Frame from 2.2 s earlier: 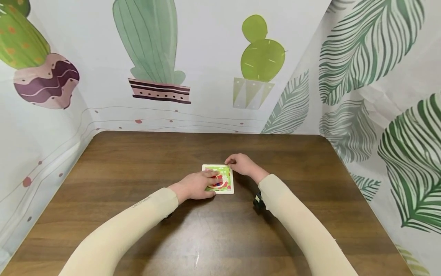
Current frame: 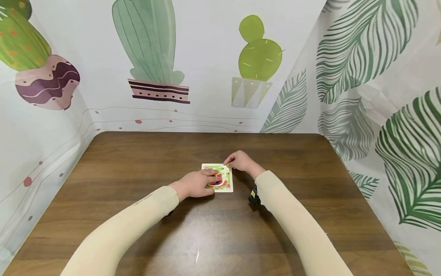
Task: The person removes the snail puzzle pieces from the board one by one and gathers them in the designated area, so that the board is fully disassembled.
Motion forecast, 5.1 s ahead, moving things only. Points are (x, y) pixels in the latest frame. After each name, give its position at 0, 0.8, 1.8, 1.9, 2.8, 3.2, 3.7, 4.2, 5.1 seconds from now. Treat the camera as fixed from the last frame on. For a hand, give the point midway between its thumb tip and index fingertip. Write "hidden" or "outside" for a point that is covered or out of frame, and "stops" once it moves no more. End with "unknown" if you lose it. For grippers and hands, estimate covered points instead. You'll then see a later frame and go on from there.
green corner puzzle piece: (226, 169) (226, 168) (228, 166) (229, 166) (251, 165) (256, 166) (263, 167) (271, 168) (275, 168)
right hand: (227, 166) (227, 166) (230, 163) (231, 162) (253, 162) (258, 162) (265, 163) (273, 165) (277, 165)

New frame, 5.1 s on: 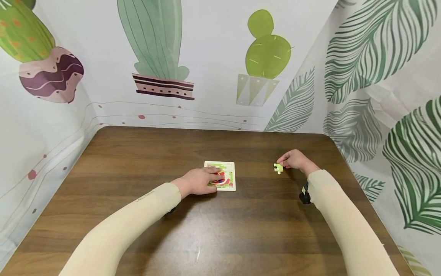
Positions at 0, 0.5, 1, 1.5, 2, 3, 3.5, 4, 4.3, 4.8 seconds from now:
right hand: (281, 164) (280, 164) (279, 165) (280, 164) (273, 157) (240, 159) (232, 162) (226, 164) stops

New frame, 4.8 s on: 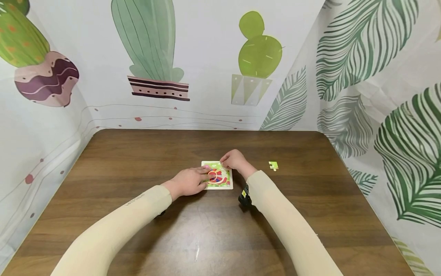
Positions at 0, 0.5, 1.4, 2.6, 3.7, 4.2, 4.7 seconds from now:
green edge puzzle piece: (216, 166) (217, 166) (219, 163) (250, 160) (259, 164) stops
right hand: (223, 165) (220, 164) (223, 161) (254, 158) (263, 162) stops

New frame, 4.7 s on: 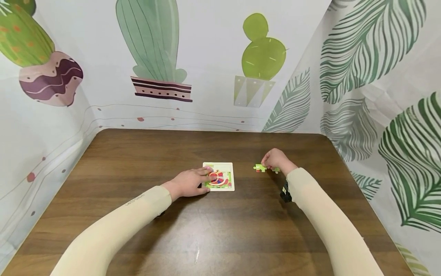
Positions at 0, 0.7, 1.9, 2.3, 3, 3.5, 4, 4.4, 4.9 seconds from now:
right hand: (264, 165) (264, 165) (257, 158) (239, 157) (219, 164) (214, 166) stops

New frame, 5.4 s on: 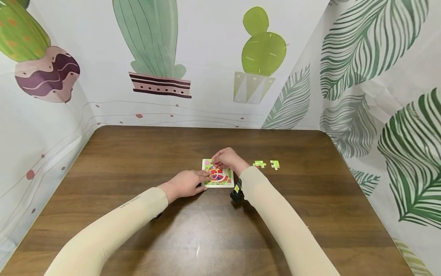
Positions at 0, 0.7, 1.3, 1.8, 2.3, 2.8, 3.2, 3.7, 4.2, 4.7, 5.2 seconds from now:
pink and green corner puzzle piece: (209, 164) (220, 157) (235, 158) (239, 162) stops
right hand: (213, 161) (225, 155) (240, 156) (244, 160) (245, 161) (246, 162) (247, 162) (247, 162) (247, 162) (249, 156) (242, 160)

